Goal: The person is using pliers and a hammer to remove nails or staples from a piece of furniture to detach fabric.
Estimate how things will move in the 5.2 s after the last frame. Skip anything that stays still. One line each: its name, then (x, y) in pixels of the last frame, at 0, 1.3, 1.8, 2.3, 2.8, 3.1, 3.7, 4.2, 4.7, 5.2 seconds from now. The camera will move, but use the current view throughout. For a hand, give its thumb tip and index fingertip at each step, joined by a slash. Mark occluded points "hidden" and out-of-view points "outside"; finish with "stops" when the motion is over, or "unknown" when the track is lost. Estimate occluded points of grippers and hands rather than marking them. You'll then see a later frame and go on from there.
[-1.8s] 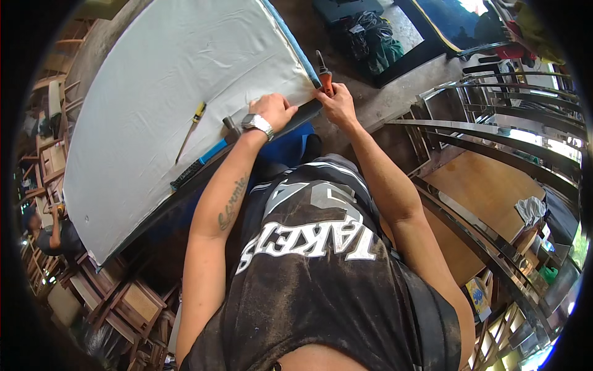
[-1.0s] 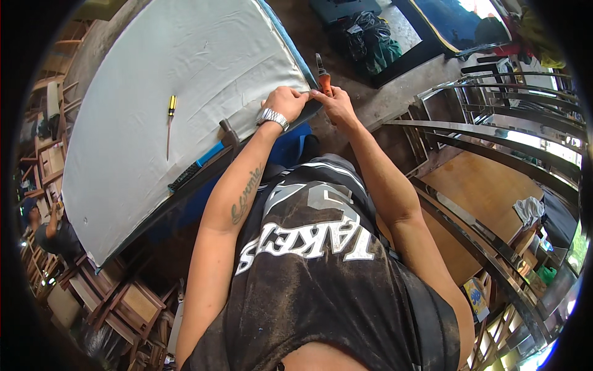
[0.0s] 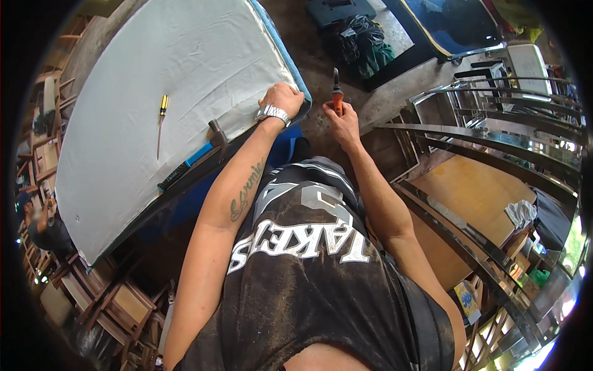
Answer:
orange and black pliers: (337, 96) (325, 70) (199, 103) (199, 109) stops
yellow and black screwdriver: (161, 122) (161, 122) (161, 122) (162, 109) (179, 72) (323, 100) (335, 99) (335, 98) (318, 106) (324, 76)
claw hammer with blue and black handle: (196, 158) (196, 158) (196, 158) (201, 157) (265, 99) (413, 104) (417, 108) (420, 104) (392, 155) (394, 124)
left hand: (301, 94)/(294, 96) (232, 103)/(226, 104) (170, 133)/(157, 121) (172, 107)/(168, 105) (211, 65)/(209, 56) (367, 132)/(356, 119) (374, 118)/(363, 111) (372, 116)/(365, 110) (342, 118)/(339, 119) (358, 90)/(355, 86)
right hand: (324, 107)/(328, 106) (323, 89)/(326, 82) (214, 110)/(206, 105) (195, 174)/(212, 153) (263, 105)/(276, 75) (414, 83)/(414, 81) (419, 88)/(416, 100) (427, 85)/(423, 97) (391, 139)/(389, 152) (395, 111)/(390, 125)

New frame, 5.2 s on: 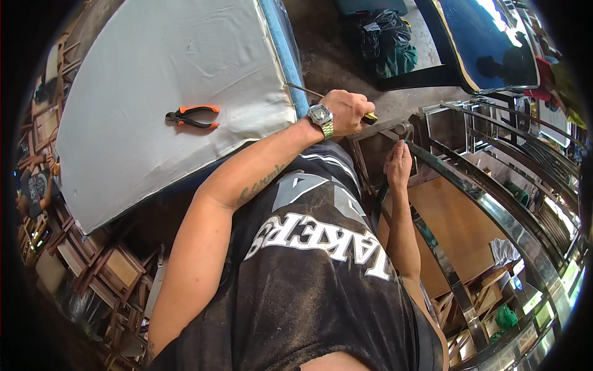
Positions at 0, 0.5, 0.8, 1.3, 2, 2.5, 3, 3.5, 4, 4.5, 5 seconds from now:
yellow and black screwdriver: (330, 100) (330, 99) (330, 100) (317, 98) (323, 70) (326, 69) (324, 66) (325, 60) (306, 70) (206, 115) (130, 172)
claw hammer with blue and black handle: (396, 158) (398, 152) (396, 146) (402, 157) (400, 132) (401, 125) (400, 125) (423, 102) (408, 138) (143, 136) (120, 183)
left hand: (365, 118)/(363, 113) (366, 118)/(368, 110) (364, 121)/(364, 115) (341, 114)/(340, 113) (362, 88)/(356, 83) (371, 89)/(363, 84) (364, 84)/(359, 78) (363, 73)/(364, 66) (335, 82)/(333, 81) (240, 102)/(234, 97) (148, 160)/(144, 158)
right hand: (401, 141)/(392, 153) (407, 133)/(396, 145) (389, 130)/(382, 130) (401, 139)/(394, 149) (400, 117)/(393, 129) (406, 110)/(397, 122) (406, 111)/(397, 123) (445, 94)/(423, 98) (413, 118)/(403, 128) (245, 122)/(231, 107) (199, 121)/(200, 102)

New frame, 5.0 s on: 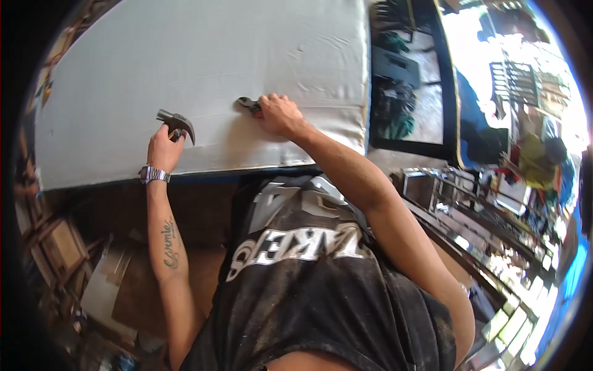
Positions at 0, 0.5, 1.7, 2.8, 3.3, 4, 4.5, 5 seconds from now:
orange and black pliers: (257, 108) (383, 129) (370, 124) (370, 144) (369, 148) (362, 140) (409, 163) (373, 117)
yellow and black screwdriver: (174, 135) (192, 144) (181, 146) (178, 148) (178, 148) (180, 146) (178, 148) (189, 136)
claw hammer with blue and black handle: (169, 141) (192, 140) (189, 141) (187, 141) (186, 140) (188, 140) (186, 141) (196, 135)
white fabric cover: (208, 88) (208, 88) (208, 88) (208, 88) (208, 88) (233, 91) (239, 84) (239, 84)
left hand: (182, 133)/(175, 129) (208, 141)/(206, 125) (194, 140)/(190, 130) (191, 140)/(186, 131) (190, 141)/(184, 132) (192, 141)/(187, 131) (190, 142)/(185, 132) (191, 137)/(187, 120)
right hand: (257, 120)/(265, 103) (375, 151)/(373, 141) (378, 147)/(378, 137) (381, 162)/(380, 155) (366, 155)/(368, 155) (371, 151)/(375, 151) (412, 170)/(415, 172) (367, 129)/(366, 125)

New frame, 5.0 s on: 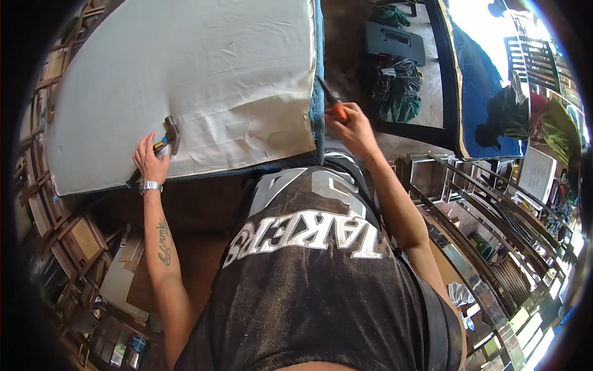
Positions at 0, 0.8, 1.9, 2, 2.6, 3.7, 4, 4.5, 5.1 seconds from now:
orange and black pliers: (335, 105) (317, 88) (318, 112) (320, 113) (320, 113) (362, 132) (337, 158) (309, 181) (299, 138)
yellow and black screwdriver: (154, 148) (138, 117) stops
white fabric cover: (187, 91) (183, 92) (186, 83) (188, 83) (187, 84) (182, 102) (184, 103) (172, 114) (162, 107)
left hand: (160, 148)/(152, 133) (303, 117)/(300, 114) (285, 92)/(287, 96) (280, 85)/(281, 89) (301, 116)/(299, 111) (282, 137)/(269, 116) (280, 134)/(272, 130) (276, 133)/(273, 131) (240, 124)/(240, 108)
right hand: (327, 120)/(330, 114) (308, 105)/(309, 112) (303, 126)/(308, 123) (304, 127)/(309, 125) (306, 129)/(308, 125) (356, 158)/(351, 147) (353, 170)/(351, 160) (329, 200)/(325, 187) (300, 158)/(306, 151)

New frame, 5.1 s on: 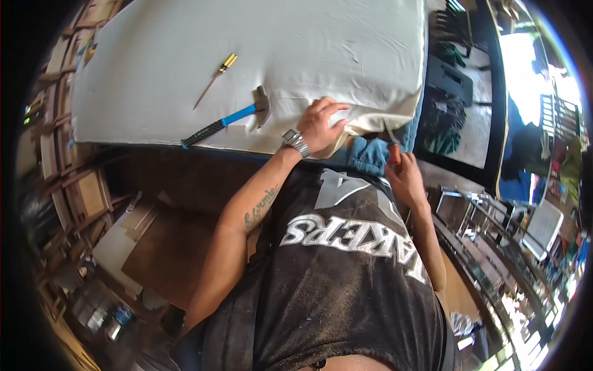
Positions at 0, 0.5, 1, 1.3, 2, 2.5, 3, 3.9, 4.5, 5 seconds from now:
orange and black pliers: (394, 149) (265, 143) (235, 139) (223, 133) (226, 138) stops
yellow and black screwdriver: (217, 77) (217, 77) (224, 68) (195, 95) (230, 136) (223, 135) (209, 135) (354, 198) (359, 205) (347, 175)
claw hammer with blue and black handle: (233, 117) (233, 117) (233, 117) (233, 117) (240, 108) (240, 88) (368, 172) (361, 280) (368, 295) (348, 265)
white fabric cover: (250, 74) (245, 55) stops
left hand: (338, 119)/(342, 104) (234, 107)/(215, 75) (223, 75)/(223, 72) (206, 107)/(198, 105) (229, 139)/(231, 122) (227, 136)/(229, 121) (214, 137)/(210, 126) (355, 223)/(355, 213) (364, 233)/(361, 219) (345, 196)/(345, 193)
right hand: (387, 168)/(391, 162) (282, 157)/(279, 144) (246, 152)/(248, 142) (229, 145)/(231, 132) (245, 104)/(252, 101) (241, 76)/(263, 67) (395, 144)/(391, 130) (375, 269)/(365, 267) (374, 297)/(376, 284) (363, 263)/(356, 256)

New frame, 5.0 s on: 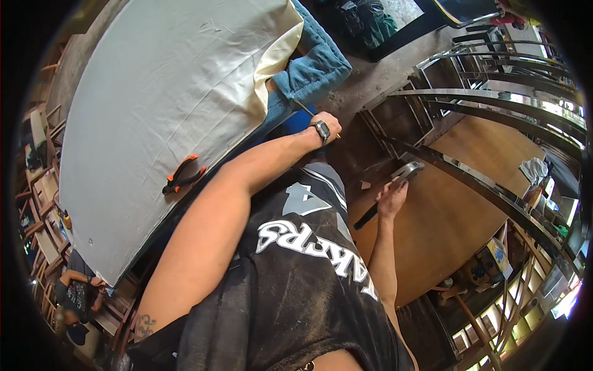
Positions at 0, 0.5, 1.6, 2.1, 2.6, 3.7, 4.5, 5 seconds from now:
yellow and black screwdriver: (314, 117) (333, 119) (334, 109) (338, 106) (332, 118) (322, 114) (345, 112) (333, 110)
claw hammer with blue and black handle: (389, 193) (386, 187) (383, 172) (420, 171) (390, 193) (381, 189) (405, 187) (387, 182)
left hand: (332, 136)/(331, 134) (353, 141)/(352, 135) (362, 130)/(361, 125) (370, 123)/(360, 118) (353, 137)/(351, 135) (342, 134)/(340, 132) (371, 135)/(365, 128) (354, 126)/(352, 126)
right hand: (401, 180)/(391, 180) (395, 172)/(386, 175) (390, 156)/(383, 163) (418, 167)/(413, 158) (400, 176)/(389, 181) (379, 176)/(378, 181) (422, 177)/(409, 180) (386, 170)/(381, 175)

